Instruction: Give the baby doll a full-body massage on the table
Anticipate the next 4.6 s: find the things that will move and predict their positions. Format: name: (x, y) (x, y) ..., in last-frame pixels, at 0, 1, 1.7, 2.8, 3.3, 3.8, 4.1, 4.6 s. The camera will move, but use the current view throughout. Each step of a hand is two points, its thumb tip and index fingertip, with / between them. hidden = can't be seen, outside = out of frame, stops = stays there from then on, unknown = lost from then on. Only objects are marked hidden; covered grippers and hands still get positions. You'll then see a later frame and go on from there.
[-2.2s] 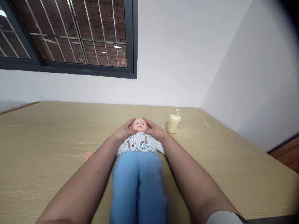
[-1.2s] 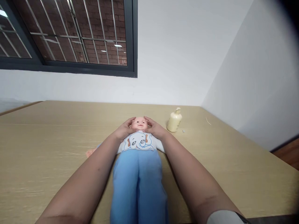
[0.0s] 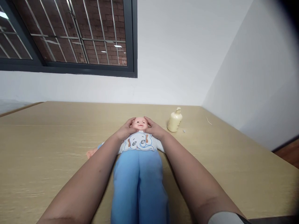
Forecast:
left hand: (140, 130)/(138, 119) (142, 130)/(138, 119) (141, 130)/(139, 119) (132, 118)/(131, 119) (159, 100)/(163, 106) (167, 103)/(170, 107) (150, 107)/(155, 109) (127, 100)/(141, 103)
right hand: (143, 131)/(144, 117) (142, 132)/(144, 116) (141, 130)/(143, 118) (159, 114)/(157, 115) (175, 114)/(173, 105) (175, 112)/(172, 105) (174, 109)/(172, 105) (123, 130)/(127, 106)

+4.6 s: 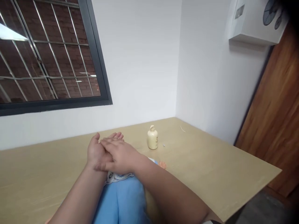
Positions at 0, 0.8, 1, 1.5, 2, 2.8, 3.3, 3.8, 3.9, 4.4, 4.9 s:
left hand: (99, 132)/(117, 131) (92, 135)/(105, 132) (84, 135)/(99, 131) (92, 134)/(110, 132) (90, 133)/(108, 132) (86, 135)/(103, 131) (89, 134)/(103, 133) (89, 135)/(104, 131) (92, 135)/(106, 130) (79, 135)/(94, 130) (87, 134)/(108, 128)
right hand: (95, 168)/(99, 139) (94, 170)/(101, 144) (83, 185)/(89, 152) (92, 170)/(101, 143) (81, 185)/(88, 148) (67, 209)/(87, 148) (88, 174)/(100, 144) (80, 182)/(90, 148) (84, 176)/(94, 145) (85, 182)/(94, 148) (85, 177)/(94, 143)

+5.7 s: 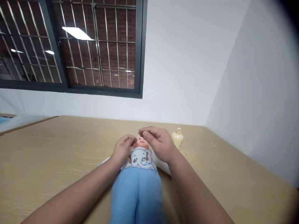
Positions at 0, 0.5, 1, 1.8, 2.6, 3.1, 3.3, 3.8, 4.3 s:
baby doll in blue and white outfit: (139, 172) (133, 163) (137, 171) (144, 170) (139, 170) (138, 163) (137, 169) (141, 170) (141, 171)
left hand: (134, 137)/(136, 140) (131, 150)/(133, 153) (132, 151)/(135, 151) (138, 173)/(145, 166) (132, 152)/(137, 148) (133, 153)/(136, 148) (133, 153)/(137, 148) (137, 170)/(144, 162) (142, 166)/(147, 156)
right hand: (143, 134)/(138, 133) (115, 213)/(107, 183) (135, 180)/(133, 156) (151, 151)/(152, 156) (150, 151)/(153, 154) (124, 205)/(119, 180) (138, 171)/(135, 155) (151, 151)/(151, 154) (149, 152)/(149, 154)

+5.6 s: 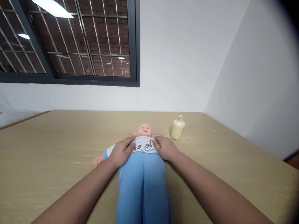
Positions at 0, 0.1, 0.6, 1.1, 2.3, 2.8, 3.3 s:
left hand: (135, 143)/(138, 138) (137, 147)/(140, 139) (146, 158)/(152, 146) (134, 141)/(139, 139) (129, 148)/(130, 140) (117, 154)/(119, 146) (110, 148)/(107, 148)
right hand: (153, 141)/(153, 143) (154, 140)/(156, 146) (153, 139)/(155, 145) (149, 156)/(141, 152) (152, 148)/(151, 138) (169, 153)/(172, 148) (176, 146)/(178, 143)

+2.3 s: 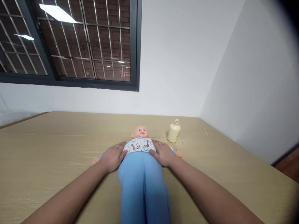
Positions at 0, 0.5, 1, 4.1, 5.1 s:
left hand: (128, 150)/(129, 143) (116, 156)/(117, 148) (109, 149)/(106, 150) (106, 147)/(104, 150) (105, 145)/(102, 150)
right hand: (149, 151)/(148, 141) (165, 156)/(168, 151) (172, 148)/(174, 146) (172, 143)/(173, 144) (171, 141)/(173, 144)

